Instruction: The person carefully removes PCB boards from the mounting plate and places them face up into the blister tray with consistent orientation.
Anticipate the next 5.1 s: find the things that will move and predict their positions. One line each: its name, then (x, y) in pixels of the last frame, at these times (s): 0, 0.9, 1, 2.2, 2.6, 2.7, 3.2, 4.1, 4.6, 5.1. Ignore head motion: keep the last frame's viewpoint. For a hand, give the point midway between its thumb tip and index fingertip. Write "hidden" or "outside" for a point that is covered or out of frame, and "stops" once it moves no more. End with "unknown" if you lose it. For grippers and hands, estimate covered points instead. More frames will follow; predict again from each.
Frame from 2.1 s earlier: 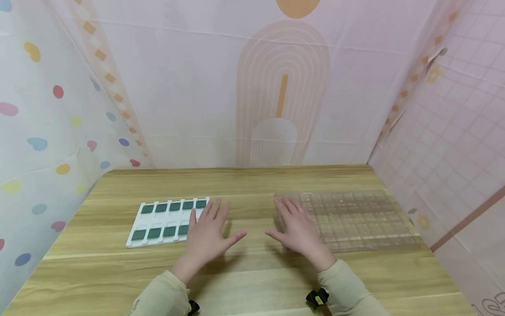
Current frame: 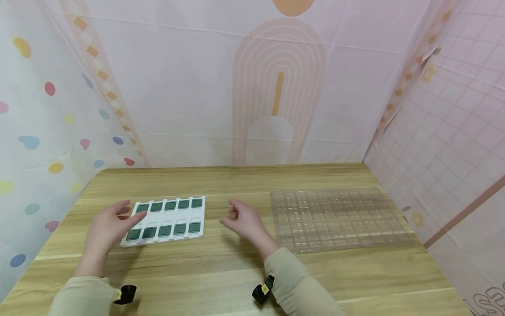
white mounting plate: (164, 220) (164, 220) (164, 220) (164, 221) (164, 220) (164, 220) (164, 220) (175, 221) (185, 220) (195, 220)
left hand: (129, 207) (116, 212) (117, 212) (122, 217) (122, 218) (122, 218) (121, 219) (132, 220) (142, 219) (153, 219)
right hand: (213, 209) (201, 211) (200, 210) (195, 211) (195, 211) (195, 210) (193, 214) (205, 217) (213, 218) (222, 219)

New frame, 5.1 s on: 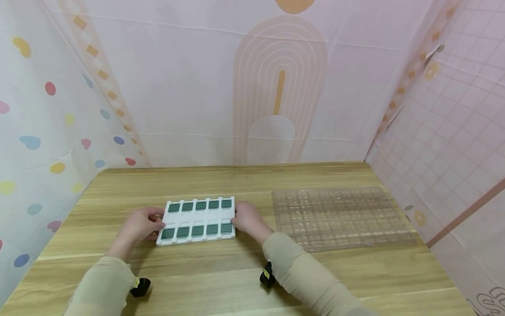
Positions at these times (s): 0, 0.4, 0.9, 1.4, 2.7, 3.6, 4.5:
white mounting plate: (196, 220) (206, 220) (216, 221) (223, 224) (234, 230) stops
left hand: (154, 219) (164, 219) (174, 221) (182, 223) (191, 229) (188, 224) (191, 216)
right hand: (224, 219) (231, 219) (241, 221) (248, 223) (259, 228) (259, 223) (253, 210)

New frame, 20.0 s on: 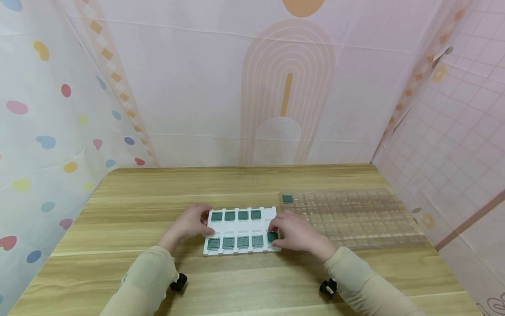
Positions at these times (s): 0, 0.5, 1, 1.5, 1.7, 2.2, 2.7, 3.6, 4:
small green PCB board: (273, 236) (274, 233) (279, 227) (286, 223) (289, 221) (295, 213) (298, 210) (300, 200) hidden
right hand: (259, 237) (261, 234) (266, 228) (272, 224) (275, 221) (281, 214) (283, 211) (287, 201) unknown

